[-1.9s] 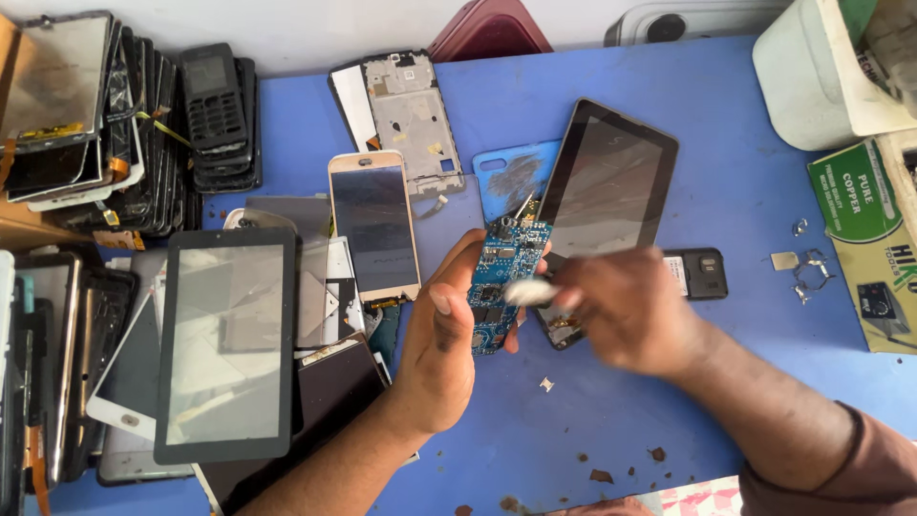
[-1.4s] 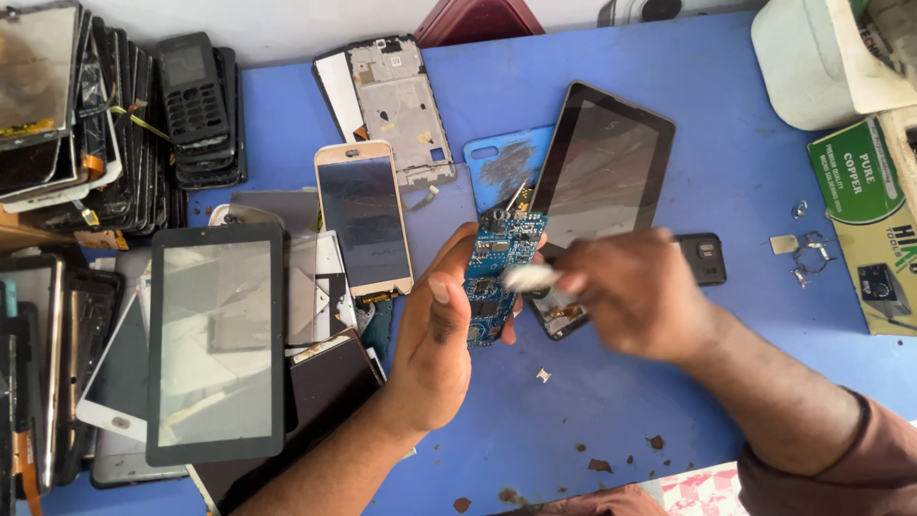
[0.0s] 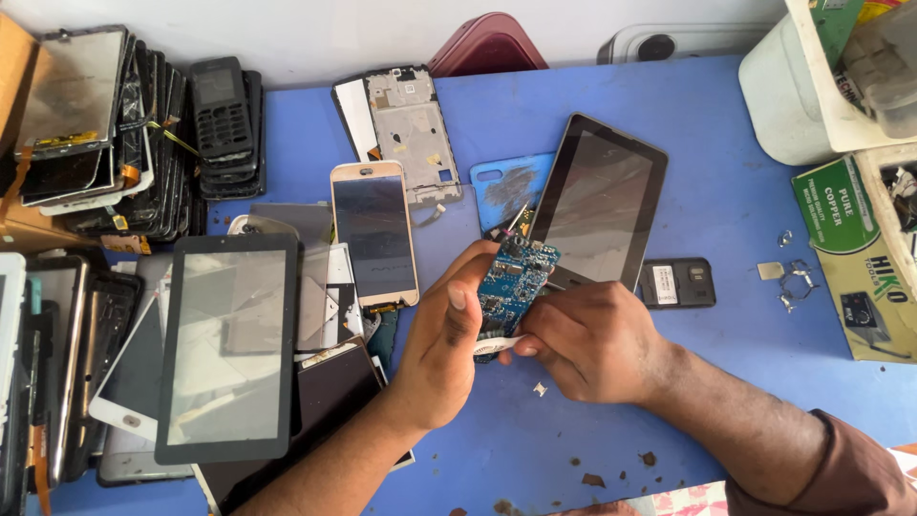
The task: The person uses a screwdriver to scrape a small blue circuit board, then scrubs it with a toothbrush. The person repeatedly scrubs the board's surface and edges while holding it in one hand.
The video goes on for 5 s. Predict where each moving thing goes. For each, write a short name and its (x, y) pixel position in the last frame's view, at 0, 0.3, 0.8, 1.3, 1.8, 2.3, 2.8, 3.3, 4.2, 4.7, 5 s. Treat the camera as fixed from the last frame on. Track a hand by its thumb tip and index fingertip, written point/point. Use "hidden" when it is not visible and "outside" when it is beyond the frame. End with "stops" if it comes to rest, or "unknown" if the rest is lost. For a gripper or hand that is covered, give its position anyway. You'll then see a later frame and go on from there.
small blue circuit board: (509, 292) (506, 290) (505, 289) (506, 289) (501, 287) (500, 282) (496, 283) (496, 256) (486, 235) (509, 243) (521, 246)
white toothbrush: (506, 343) (513, 332) (553, 277) (510, 328) (540, 283) (514, 306) (512, 307) (535, 267) (537, 268) (582, 237) (591, 240)
left hand: (455, 278)/(536, 264) (456, 282)/(537, 266) (452, 285)/(532, 263) (458, 277)/(539, 267) (455, 289)/(532, 269) (448, 275)/(523, 253) (474, 261)/(519, 251) (483, 261)/(502, 262) (465, 254)/(468, 240) (475, 274)/(474, 261) (505, 288)/(501, 272)
right hand: (560, 325)/(552, 323) (556, 322)/(555, 316) (563, 291)/(564, 295) (551, 321)/(554, 317) (547, 296)/(551, 300) (537, 311)/(547, 306) (530, 314)/(555, 304) (540, 291)/(564, 285) (551, 277)/(577, 276) (577, 255)/(593, 256) (586, 251)/(600, 255)

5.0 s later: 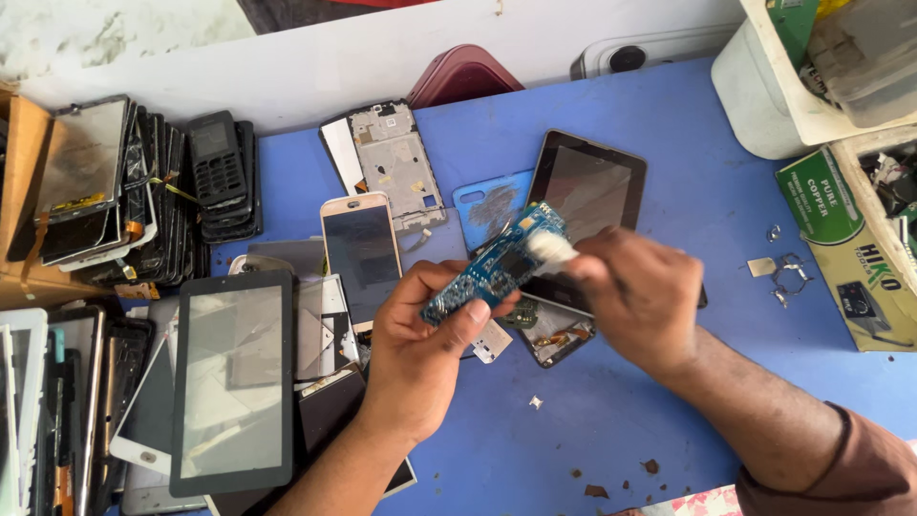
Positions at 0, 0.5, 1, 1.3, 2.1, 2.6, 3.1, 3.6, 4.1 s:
white toothbrush: (563, 254) (515, 293) (545, 257) (540, 276) (538, 265) (521, 280) (532, 258) (508, 282) (526, 274)
left hand: (483, 306)/(480, 291) (485, 304)/(495, 271) (483, 303)/(497, 271) (492, 311)/(501, 272) (491, 306)/(500, 270) (490, 301)/(500, 270) (486, 300)/(491, 266) (484, 295)/(488, 266) (487, 297)/(497, 266)
right hand: (558, 265)/(574, 267) (532, 293)/(546, 282) (559, 274)/(556, 269) (566, 276)/(560, 263) (560, 283)/(551, 276) (544, 284)/(544, 274) (539, 276)/(543, 273) (539, 289)/(541, 282) (543, 286)/(546, 275)

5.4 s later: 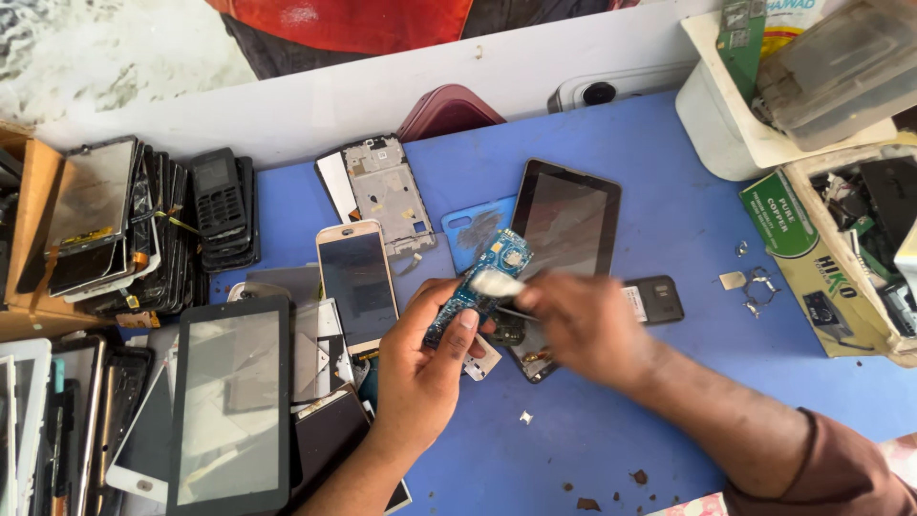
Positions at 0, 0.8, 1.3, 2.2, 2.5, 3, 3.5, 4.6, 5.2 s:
small blue circuit board: (477, 288) (474, 280) (471, 286) (482, 293) (490, 300) (493, 304) (486, 299) (453, 305) (475, 299)
white toothbrush: (510, 288) (531, 264) (498, 306) (509, 298) (536, 275) (531, 280) (493, 320) (488, 298) (478, 325)
left hand: (475, 313)/(485, 281) (465, 307)/(475, 278) (464, 304)/(477, 281) (484, 327)/(488, 286) (490, 339)/(478, 263) (493, 339)/(490, 265) (486, 333)/(470, 259) (458, 329)/(446, 285) (471, 333)/(469, 288)
right hand: (540, 294)/(536, 291) (545, 289)/(540, 288) (541, 305)/(529, 301) (534, 307)/(535, 310) (542, 289)/(554, 299) (540, 286)/(551, 298) (518, 316)/(531, 317) (510, 309)/(522, 295) (521, 312)/(516, 295)

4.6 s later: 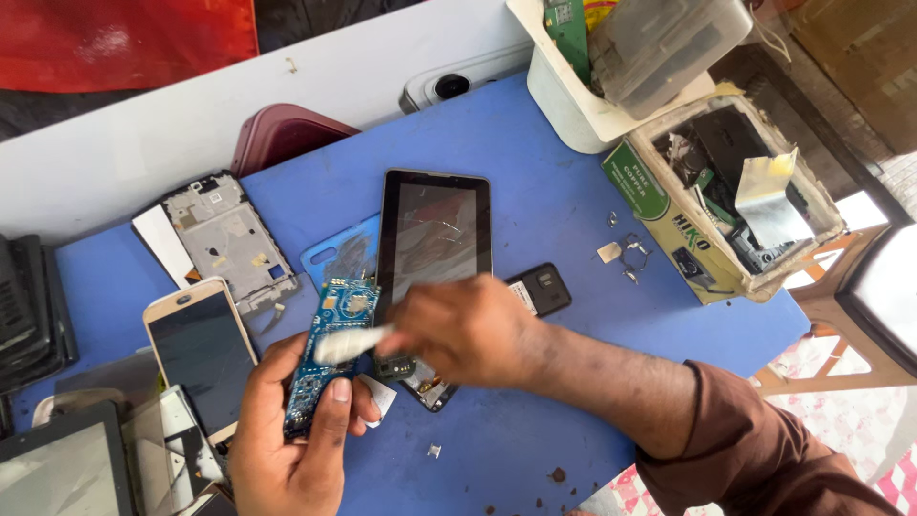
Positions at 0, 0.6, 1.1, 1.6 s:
small blue circuit board: (330, 355) (349, 346) (350, 355) (344, 354)
white toothbrush: (365, 340) (357, 374) (385, 325) (389, 329)
left hand: (339, 381)/(318, 334) (350, 386)/(342, 333) (316, 385)/(347, 348) (294, 370)/(342, 347)
right hand: (392, 345)/(401, 327) (404, 345)/(392, 331) (397, 334)/(404, 307) (404, 334)/(409, 309)

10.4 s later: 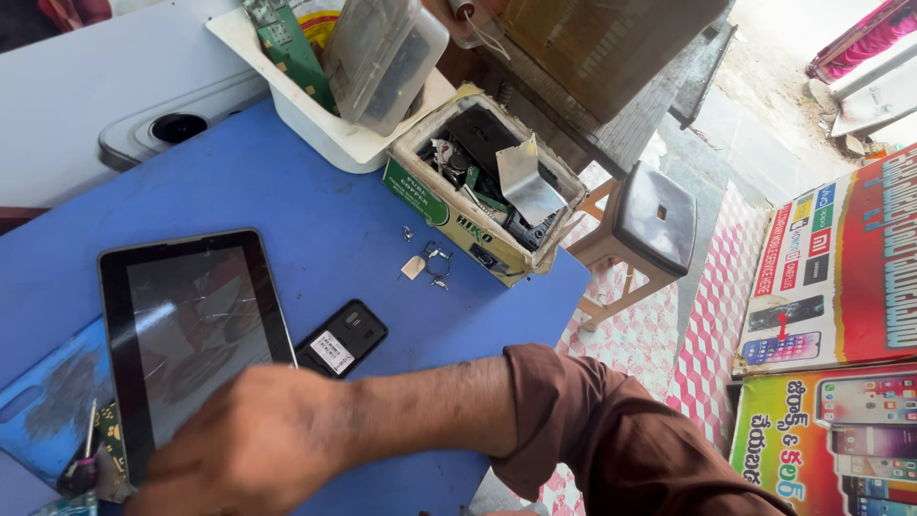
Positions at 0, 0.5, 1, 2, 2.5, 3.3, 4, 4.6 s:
white toothbrush: hidden (124, 512) outside (165, 412) outside outside outside (137, 510)
right hand: outside/(159, 495) (175, 515)/(174, 485) outside/(193, 471) (169, 444)/(197, 420) outside/(194, 486) outside/(201, 474) (153, 509)/(197, 459) (148, 514)/(160, 474)

